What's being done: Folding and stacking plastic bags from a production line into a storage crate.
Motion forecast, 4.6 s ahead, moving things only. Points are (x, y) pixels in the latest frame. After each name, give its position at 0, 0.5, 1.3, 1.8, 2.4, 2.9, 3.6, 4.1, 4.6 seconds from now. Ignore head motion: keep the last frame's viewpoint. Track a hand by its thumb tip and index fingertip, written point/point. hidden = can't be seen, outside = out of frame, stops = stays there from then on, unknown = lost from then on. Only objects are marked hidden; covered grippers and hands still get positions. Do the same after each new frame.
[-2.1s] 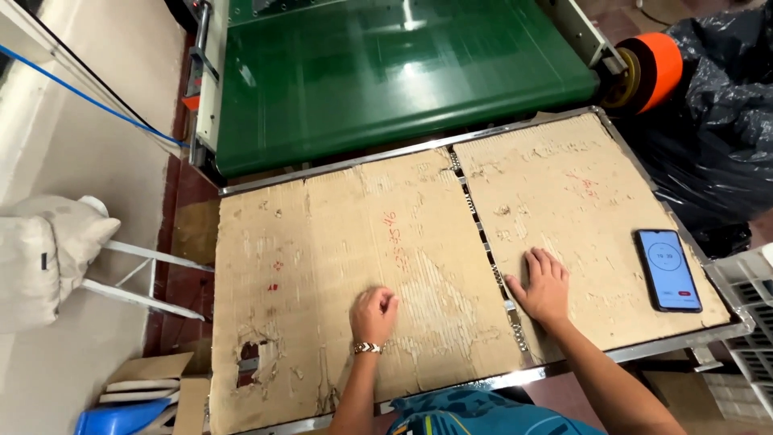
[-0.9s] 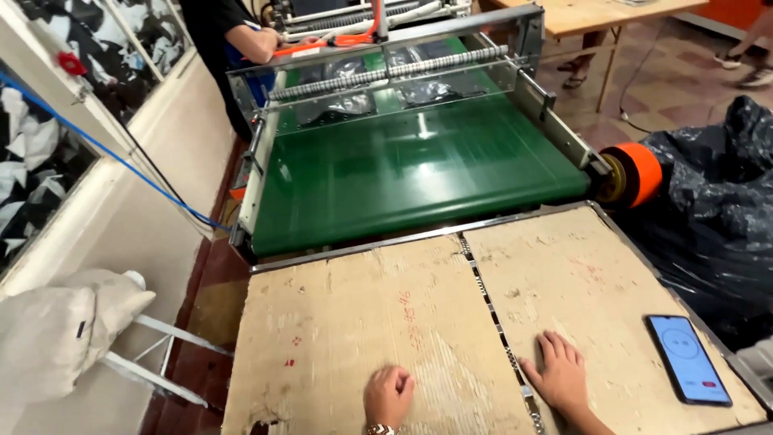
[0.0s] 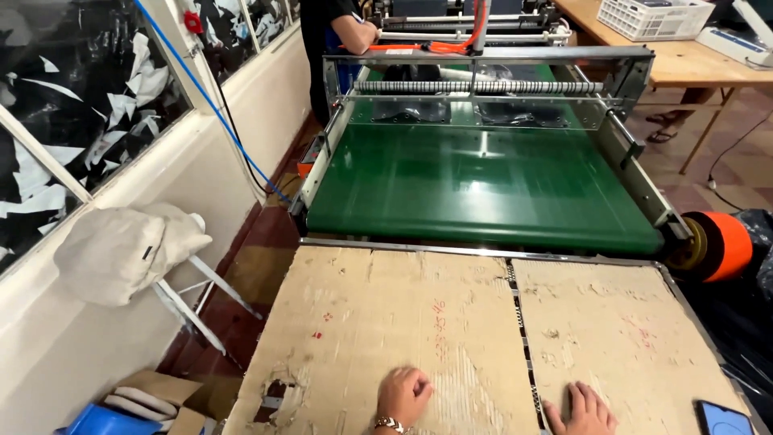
black plastic bag bundle: (411, 106) (411, 106) (411, 106) (411, 106) (411, 106) (411, 106) (393, 296) (393, 312) (393, 311)
left hand: (429, 385)/(422, 391) (432, 390)/(424, 394) (398, 359)/(456, 358) (462, 333)/(483, 340) (412, 251)/(419, 264) (379, 231)/(393, 241) (393, 433)/outside (387, 323)/(364, 312) (392, 386)/(388, 354)
right hand: (545, 400)/(572, 383) (545, 404)/(572, 383) (578, 373)/(517, 343) (486, 383)/(445, 371) (569, 284)/(551, 284) (570, 244)/(549, 258) (511, 381)/(473, 395) (472, 432)/(471, 412) (466, 374)/(467, 383)

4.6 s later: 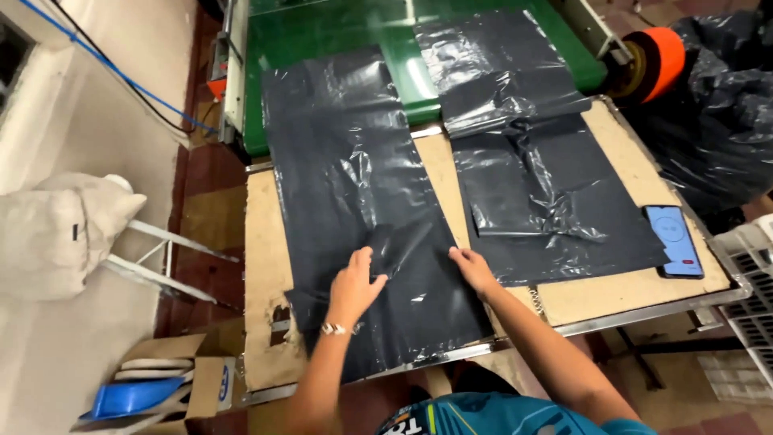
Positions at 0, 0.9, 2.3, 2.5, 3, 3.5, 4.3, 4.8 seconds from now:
black plastic bag bundle: (362, 211) (360, 218) (368, 259) (377, 302) (381, 217) (376, 206) (371, 223) (378, 250)
left hand: (382, 279)/(370, 253) (432, 366)/(393, 329) (277, 430)/(297, 411) outside (272, 203)/(292, 215) (293, 188)/(281, 188) (275, 223)/(320, 220) (382, 240)/(367, 219)
right hand: (446, 247)/(447, 255) (426, 271)/(438, 285) (509, 297)/(495, 275) (565, 338)/(555, 326) (417, 160)/(423, 159) (411, 149)/(418, 148) (440, 211)/(433, 204) (365, 248)/(364, 215)

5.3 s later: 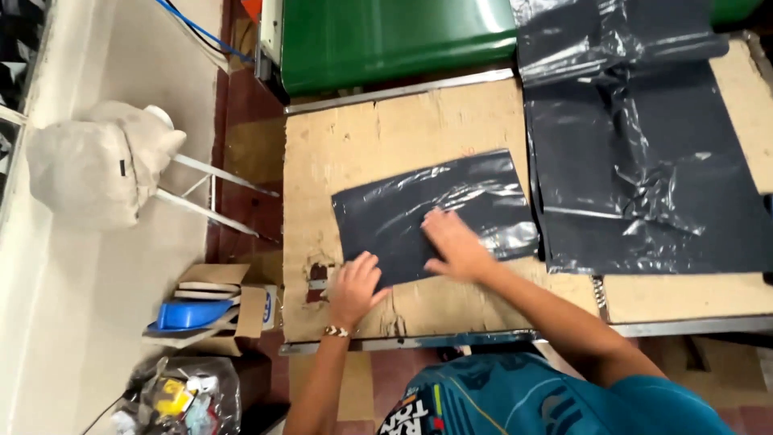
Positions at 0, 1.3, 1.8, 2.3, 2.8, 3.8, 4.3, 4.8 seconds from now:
black plastic bag bundle: (435, 217) (399, 261) stops
black plastic bag bundle: (640, 127) (596, 127) (585, 139) (588, 142) (602, 131) (640, 247) (625, 220) (561, 191)
left hand: (394, 289)/(380, 269) (534, 219)/(525, 217) (558, 177)/(554, 184) (555, 223)/(535, 219) (562, 248)/(543, 237) outside (636, 258)/(670, 233) (499, 218)/(480, 213)
right hand: (424, 268)/(423, 222) (690, 189)/(710, 174) (695, 169)/(749, 147) (715, 162)/(746, 150) (725, 185)/(755, 148) outside outside (670, 130)/(665, 136)

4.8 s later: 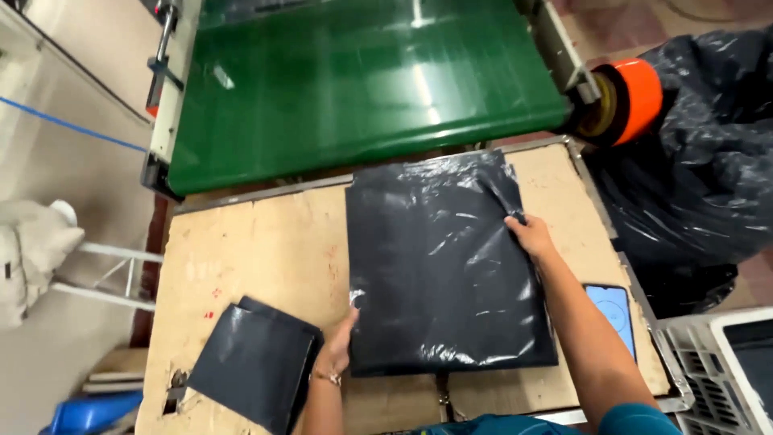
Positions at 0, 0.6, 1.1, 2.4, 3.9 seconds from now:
black plastic bag bundle: (444, 266) (437, 253) (443, 257) (446, 303) (498, 352)
left hand: (354, 308)/(347, 299) (377, 331)/(354, 315) (414, 244)/(421, 236) (399, 370)/(387, 366) (451, 351)/(439, 344)
right hand: (506, 218)/(506, 222) (487, 196)/(513, 178) (483, 181)/(487, 177) (436, 360)/(432, 317) (540, 355)/(542, 315)

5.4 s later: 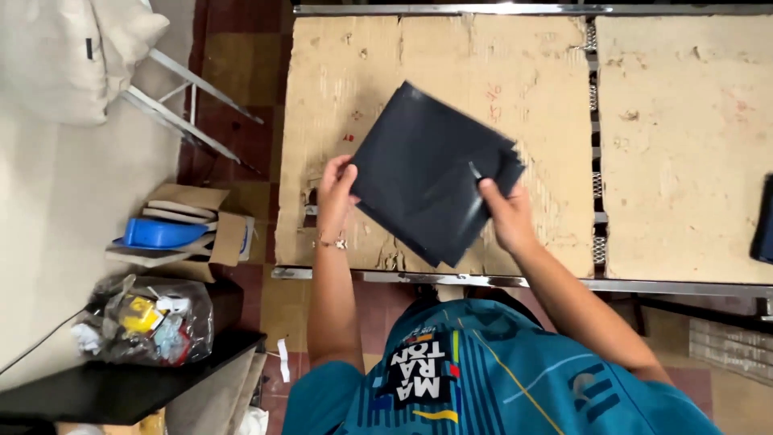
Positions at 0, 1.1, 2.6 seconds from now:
black plastic bag bundle: (432, 175) (432, 185) outside
black plastic bag bundle: (435, 173) (424, 186) outside
left hand: (353, 165)/(351, 157) (402, 147)/(375, 135) outside
right hand: (485, 175)/(480, 178) (436, 234)/(441, 197) outside

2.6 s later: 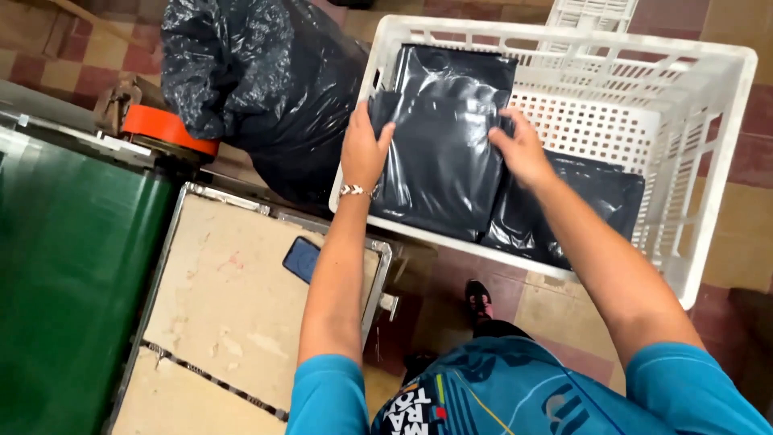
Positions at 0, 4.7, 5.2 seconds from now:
right hand: (489, 133)/(494, 114) outside (171, 404)/(171, 387)

